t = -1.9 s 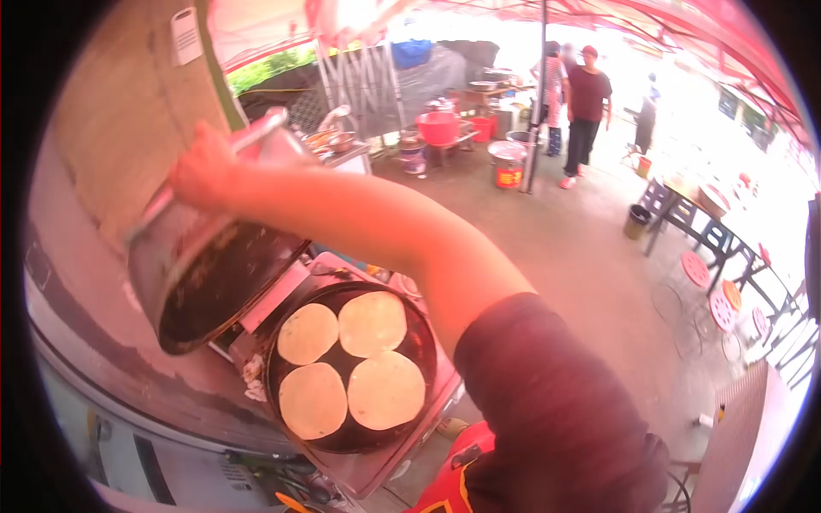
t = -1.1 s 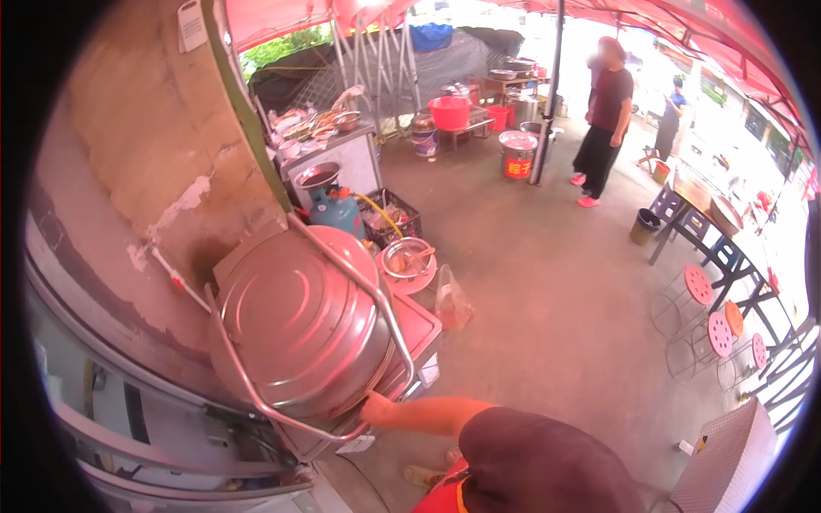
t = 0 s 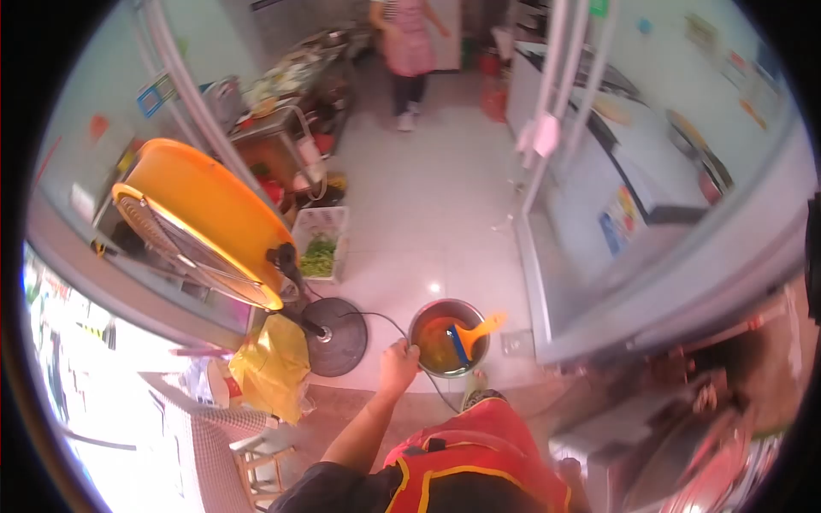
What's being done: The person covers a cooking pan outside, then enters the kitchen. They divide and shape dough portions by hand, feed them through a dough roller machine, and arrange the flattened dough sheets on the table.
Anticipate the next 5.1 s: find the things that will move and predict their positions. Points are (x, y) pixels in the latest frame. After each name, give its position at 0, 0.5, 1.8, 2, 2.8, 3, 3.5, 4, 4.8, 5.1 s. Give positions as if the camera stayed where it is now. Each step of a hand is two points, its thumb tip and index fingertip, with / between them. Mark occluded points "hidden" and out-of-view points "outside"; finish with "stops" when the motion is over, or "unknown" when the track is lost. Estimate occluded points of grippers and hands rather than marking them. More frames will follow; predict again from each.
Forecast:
steel oil pot with orange brush: (449, 337) (390, 211) (276, 112) (271, 116) stops
piece of dough: hidden hidden (286, 85) (286, 85) (286, 85) (286, 85) (284, 84) (300, 69) stops
lumpy piece of dough: hidden hidden (264, 98) (264, 98) (264, 98) (264, 98) (264, 98) (264, 98) (277, 87) (279, 81)
piece of dough: hidden hidden (288, 79) (288, 79) (288, 79) (288, 79) (288, 79) (288, 79) (285, 81) (260, 92)
left hand: (414, 346)/(411, 355) (367, 224)/(368, 233) (276, 110)/(278, 115) (273, 113)/(275, 118) (288, 89)/(289, 91) (294, 83)/(292, 87) (292, 83)/(290, 87) (276, 91)/(268, 94) (270, 88)/(273, 89) (272, 85)/(274, 82)
right hand: (555, 464)/(562, 458) (544, 298)/(545, 299) (409, 89)/(410, 90) (375, 76)/(375, 78) (312, 67)/(311, 69) (303, 70)/(302, 73) (285, 86)/(287, 88) (303, 72)/(301, 73) (285, 81)/(280, 82) (273, 78)/(269, 78)

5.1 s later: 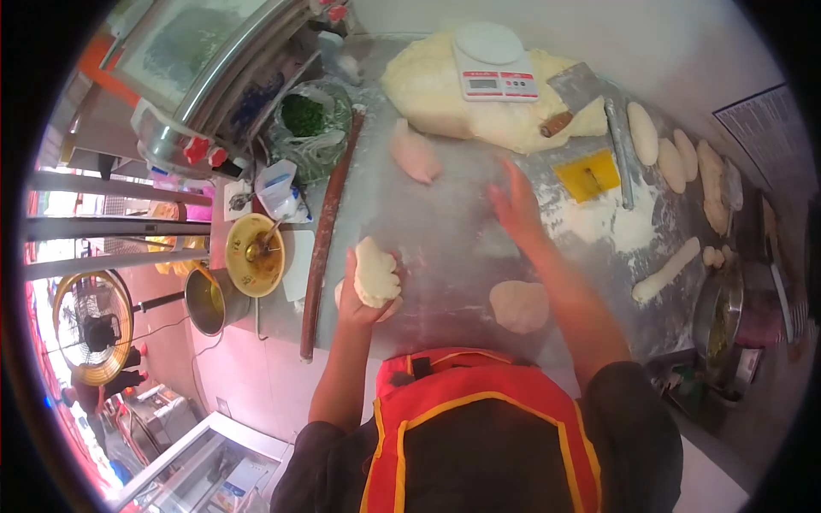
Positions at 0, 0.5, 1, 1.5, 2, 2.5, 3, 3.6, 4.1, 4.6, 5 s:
lumpy piece of dough: (376, 272) (405, 279) hidden hidden hidden hidden hidden hidden hidden hidden hidden
left hand: (349, 249)/(378, 248) (394, 276)/(417, 263) (473, 260)/(466, 249) (454, 303)/(453, 292) (463, 236)/(456, 228) (460, 249)/(446, 243) (435, 288)/(426, 279) (453, 244)/(444, 229) (446, 259)/(439, 252) (454, 273)/(445, 252) (453, 275)/(446, 254)
right hand: (494, 191)/(508, 164) (464, 285)/(460, 260) (470, 248)/(471, 229) (452, 258)/(445, 241) (454, 235)/(453, 208) (461, 233)/(459, 215) (444, 255)/(442, 234) (440, 236)/(443, 212) (463, 263)/(465, 243) (451, 295)/(456, 273) (434, 268)/(434, 244)

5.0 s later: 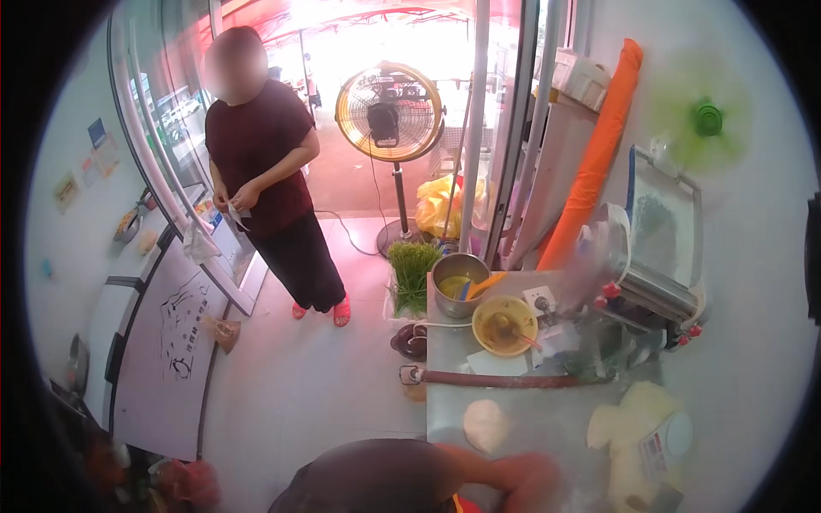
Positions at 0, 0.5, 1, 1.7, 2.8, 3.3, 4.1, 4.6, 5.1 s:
piece of dough: (486, 425) (486, 425) (486, 425) (486, 425) (486, 425) (486, 425) (490, 430) (582, 440) (582, 440)
piece of dough: hidden outside outside (502, 467) (513, 495) (527, 485) (510, 491) (518, 501) (505, 472)
lumpy piece of dough: hidden (539, 477) (559, 429) (558, 412) stops
left hand: (540, 484)/(551, 475) (529, 474)/(533, 460) (562, 446)/(571, 427) (510, 479)/(512, 467) (503, 489)/(523, 472) (515, 498)/(536, 480) (492, 427)/(499, 405) (531, 481)/(532, 492) (517, 463)/(522, 467)
right hand: (539, 471)/(549, 465) (540, 488)/(551, 486) outside outside outside (514, 492)/(539, 490) (516, 491)/(525, 493) (525, 508)/(544, 499) (500, 493)/(514, 482)

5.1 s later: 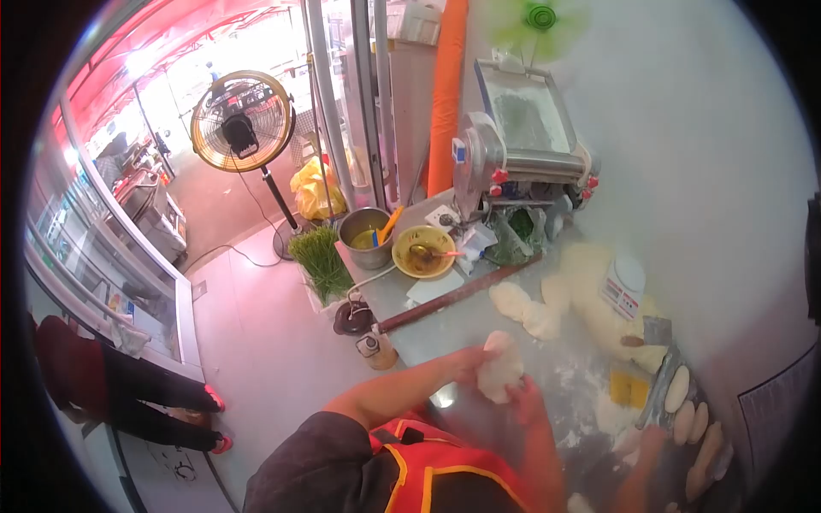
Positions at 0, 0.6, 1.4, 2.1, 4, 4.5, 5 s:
piece of dough: (500, 366) (515, 109) (514, 121) (516, 122) hidden (540, 200) (539, 203)
left hand: (505, 347)/(511, 352) (522, 112)/(517, 103) (525, 149)/(524, 145) (521, 154)/(524, 152) unknown
right hand: (510, 384)/(514, 370) (520, 338)/(530, 330) (428, 228)/(436, 220) (495, 202)/(491, 210) unknown

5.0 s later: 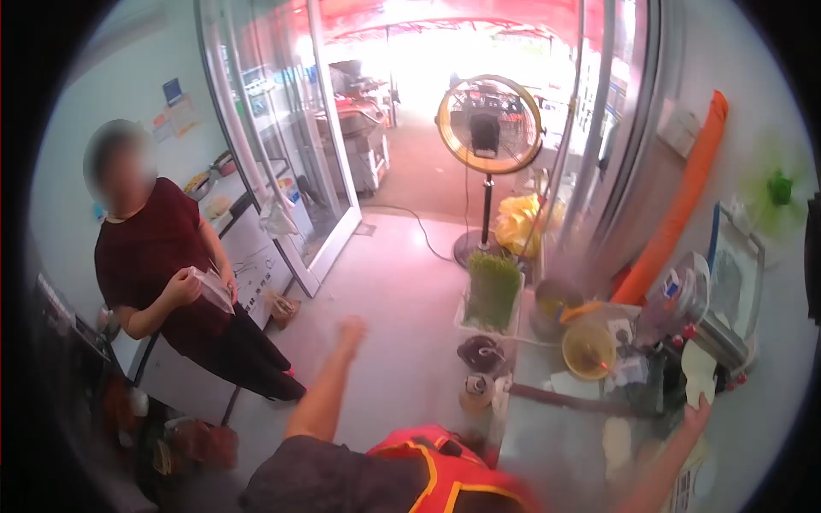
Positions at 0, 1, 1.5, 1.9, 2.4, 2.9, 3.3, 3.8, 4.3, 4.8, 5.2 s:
piece of dough: (634, 463) (634, 463) (634, 463) (634, 463) (634, 463) (634, 463) (627, 473) (732, 300) (722, 313) (720, 319) (720, 321)
piece of dough: (698, 372) (693, 392) (670, 418) outside (542, 486) (544, 481) (546, 476) stops
left hand: (348, 318)/(352, 319) (696, 365)/(703, 367) (688, 362)/(696, 382) (577, 479)/(575, 487) (547, 448)/(556, 428) (559, 440)/(566, 431) (626, 458)/(628, 467) (743, 292)/(740, 284) (720, 311)/(727, 310) (722, 308)/(728, 299) (723, 311)/(725, 301)
right hand: (694, 402)/(701, 391) (688, 429)/(692, 420) (650, 464)/(657, 455) outside (592, 511)/(602, 512) (621, 482)/(636, 481) (635, 476)/(649, 468) (654, 466)/(664, 466) (681, 416)/(686, 415) (712, 354)/(705, 340) (707, 356)/(703, 349)

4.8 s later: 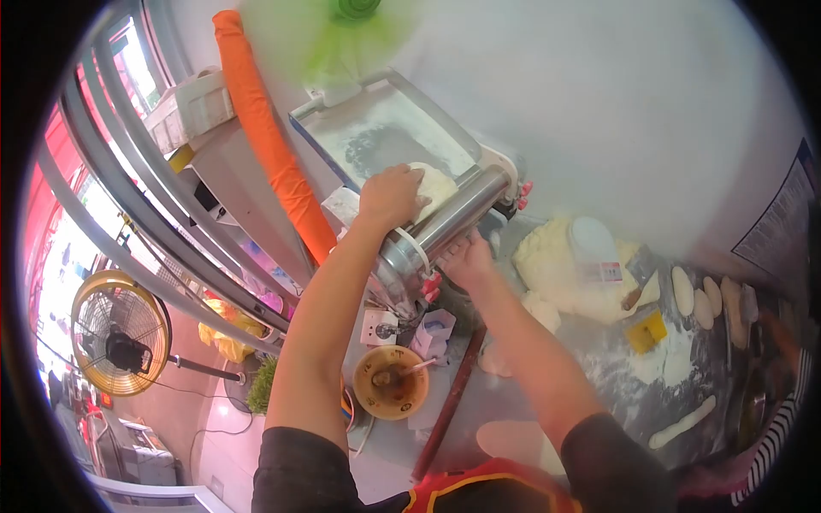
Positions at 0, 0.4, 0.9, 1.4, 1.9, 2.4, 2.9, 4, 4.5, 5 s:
piece of dough: (431, 190) (433, 192) (436, 197) (447, 247) (455, 241) (468, 242) (479, 249) (498, 291) (558, 379) (551, 389)
left hand: (425, 199)/(417, 180) (430, 200)/(418, 187) (430, 202)/(425, 184) (411, 202)/(414, 180) (435, 203)/(433, 181) (466, 220)/(465, 196) (553, 354)/(554, 355) (458, 264)/(470, 246) (527, 367)/(534, 359) (517, 382)/(518, 368)
right hand: (471, 226)/(445, 226) (467, 231)/(453, 229) (468, 236)/(453, 227) (472, 260)/(469, 247) (499, 255)/(494, 242) (513, 262)/(507, 249) (530, 276)/(525, 263) (576, 332)/(569, 316) (625, 377)/(617, 370) (605, 375)/(606, 369)

